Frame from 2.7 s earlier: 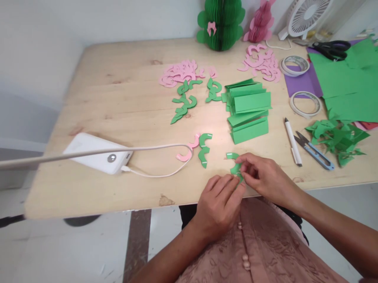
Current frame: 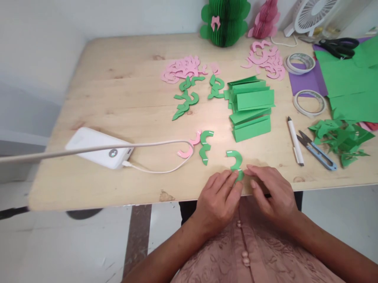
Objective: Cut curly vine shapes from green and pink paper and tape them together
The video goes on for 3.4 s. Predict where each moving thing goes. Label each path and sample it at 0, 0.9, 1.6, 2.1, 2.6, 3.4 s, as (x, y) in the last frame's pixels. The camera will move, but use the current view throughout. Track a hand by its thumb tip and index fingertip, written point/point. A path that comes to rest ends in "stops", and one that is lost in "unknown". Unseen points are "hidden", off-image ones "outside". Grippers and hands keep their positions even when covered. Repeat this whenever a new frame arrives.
right hand: (254, 183)/(246, 167) (251, 181)/(244, 163) (252, 179)/(243, 161) (251, 179)/(243, 162) (247, 178)/(241, 161) (247, 179)/(240, 162)

